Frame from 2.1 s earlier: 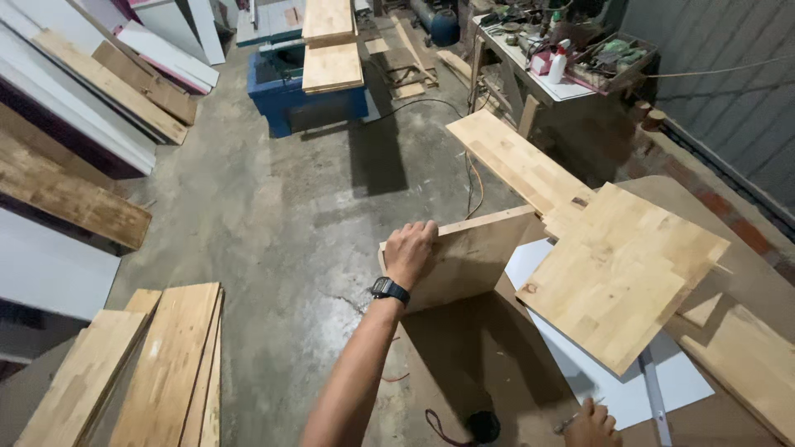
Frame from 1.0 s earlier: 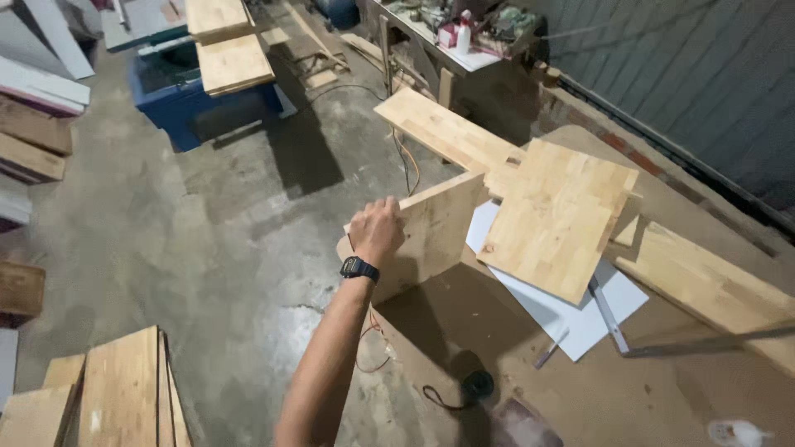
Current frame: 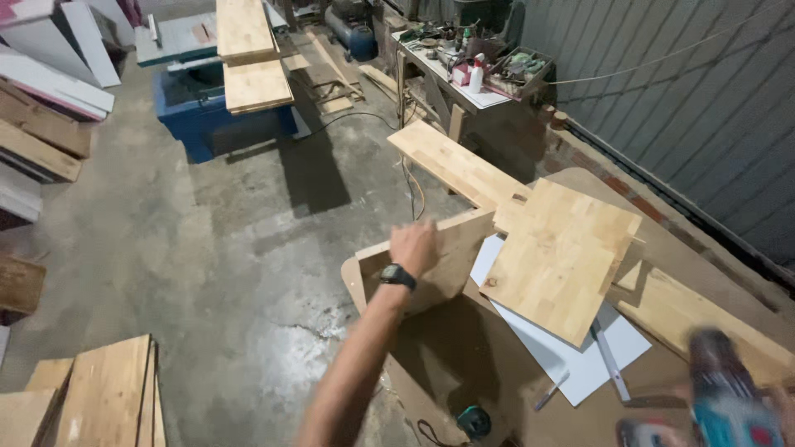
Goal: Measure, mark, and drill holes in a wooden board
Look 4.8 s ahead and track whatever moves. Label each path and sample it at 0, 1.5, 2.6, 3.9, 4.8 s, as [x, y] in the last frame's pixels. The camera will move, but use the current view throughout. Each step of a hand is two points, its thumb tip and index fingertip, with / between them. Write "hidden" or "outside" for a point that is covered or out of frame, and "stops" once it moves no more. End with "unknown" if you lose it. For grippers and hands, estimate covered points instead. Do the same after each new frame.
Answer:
teal cordless drill: hidden [550, 179] [553, 172] [538, 164] [543, 168]

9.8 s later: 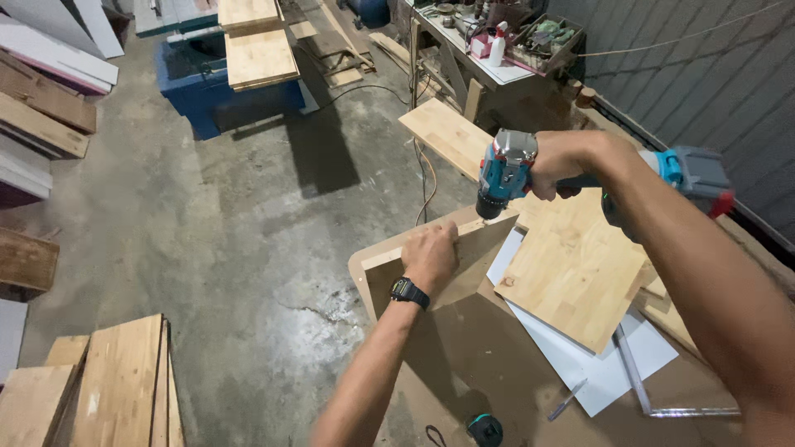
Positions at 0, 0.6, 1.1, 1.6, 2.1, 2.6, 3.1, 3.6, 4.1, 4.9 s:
teal cordless drill: [571, 179] [577, 177] [581, 170] [581, 172] [556, 180] [556, 180] [556, 178] [546, 176] stops
left hand: [451, 241]/[450, 234] [406, 249]/[406, 256] [402, 255]/[404, 255] [415, 260]/[408, 255] [409, 260]/[410, 254] [409, 261]/[408, 258] [408, 258]/[409, 258] [411, 259]/[409, 254] [413, 261]/[408, 256] [406, 258]/[406, 256]
right hand: [546, 197]/[534, 188] [543, 195]/[534, 191] [552, 188]/[547, 177] [551, 191]/[531, 187] [519, 205]/[503, 199] [523, 200]/[500, 196] [523, 201]/[509, 196] [519, 198]/[505, 191] [525, 196]/[505, 189] [516, 192]/[501, 186]

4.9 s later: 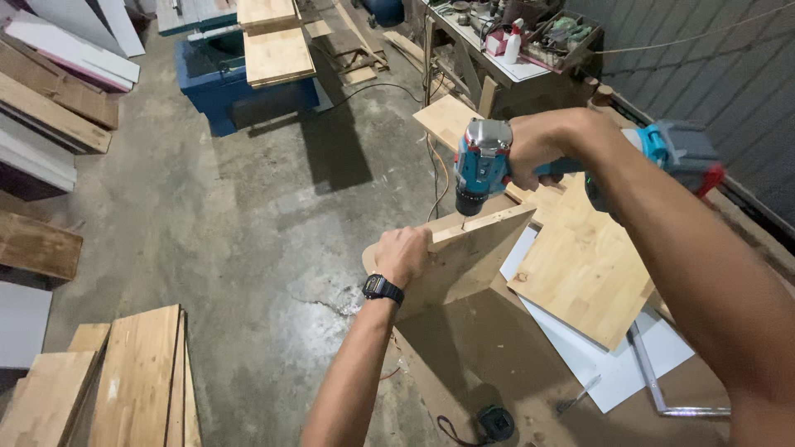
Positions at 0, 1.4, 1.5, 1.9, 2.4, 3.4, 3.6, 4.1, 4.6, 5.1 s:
teal cordless drill: [558, 165] [555, 169] [555, 170] [553, 171] [552, 172] [551, 174] stops
right hand: [533, 184]/[517, 178] [532, 190]/[512, 183] [532, 192]/[510, 186] [529, 193]/[512, 187] [527, 193]/[511, 187] [529, 196]/[500, 191] [528, 194]/[495, 191] [528, 201]/[486, 196] [530, 197]/[503, 195] [529, 198]/[511, 195]

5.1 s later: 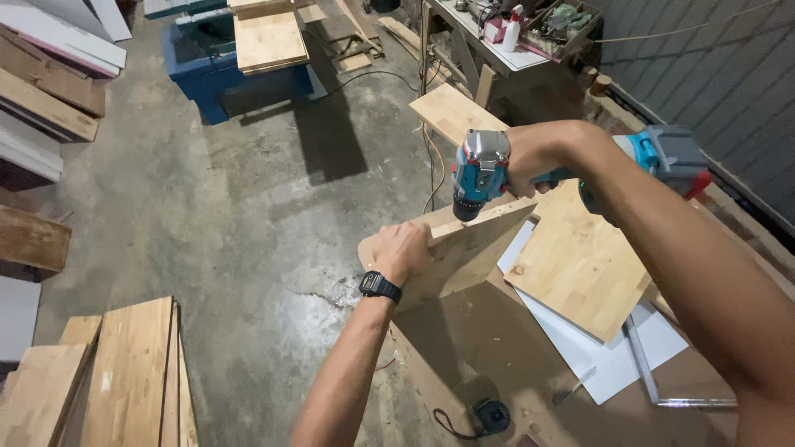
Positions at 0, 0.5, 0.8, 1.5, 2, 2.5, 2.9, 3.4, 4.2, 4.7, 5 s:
teal cordless drill: [553, 174] [548, 177] [550, 173] [577, 159] [567, 172] [510, 189] [507, 188] [504, 188] [504, 186] [502, 184] [495, 184]
left hand: [429, 251]/[422, 244] [423, 247]/[421, 244] [419, 239]/[420, 243] [423, 245]/[419, 245] [399, 258]/[402, 247] [412, 259]/[404, 250] stops
right hand: [529, 192]/[511, 189] [523, 195]/[515, 189] [525, 193]/[511, 186] [542, 182]/[519, 172] [528, 197]/[506, 190] [480, 218]/[464, 209] [479, 217]/[462, 206] [476, 215]/[461, 205] [475, 214]/[461, 203] [475, 214]/[457, 203] [468, 208]/[450, 193]

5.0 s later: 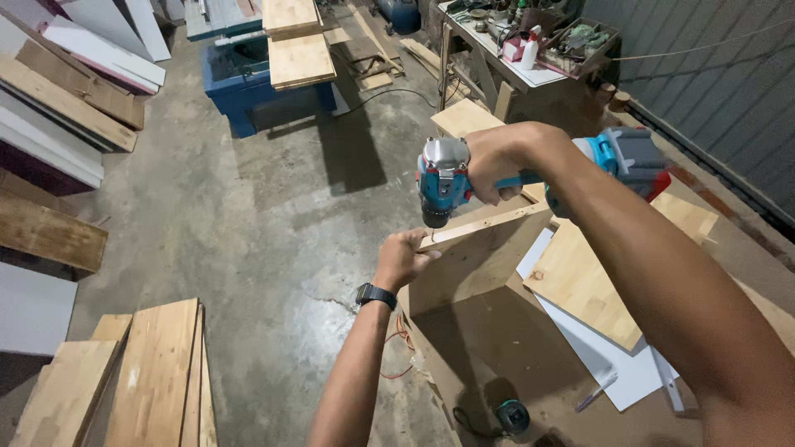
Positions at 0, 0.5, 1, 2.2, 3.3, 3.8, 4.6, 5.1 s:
right hand: [491, 200]/[474, 188] [494, 195]/[476, 186] [486, 196]/[478, 188] [489, 195]/[474, 185] [486, 199]/[473, 195] [486, 202]/[473, 197] [486, 202]/[470, 198] [488, 204]/[465, 202]

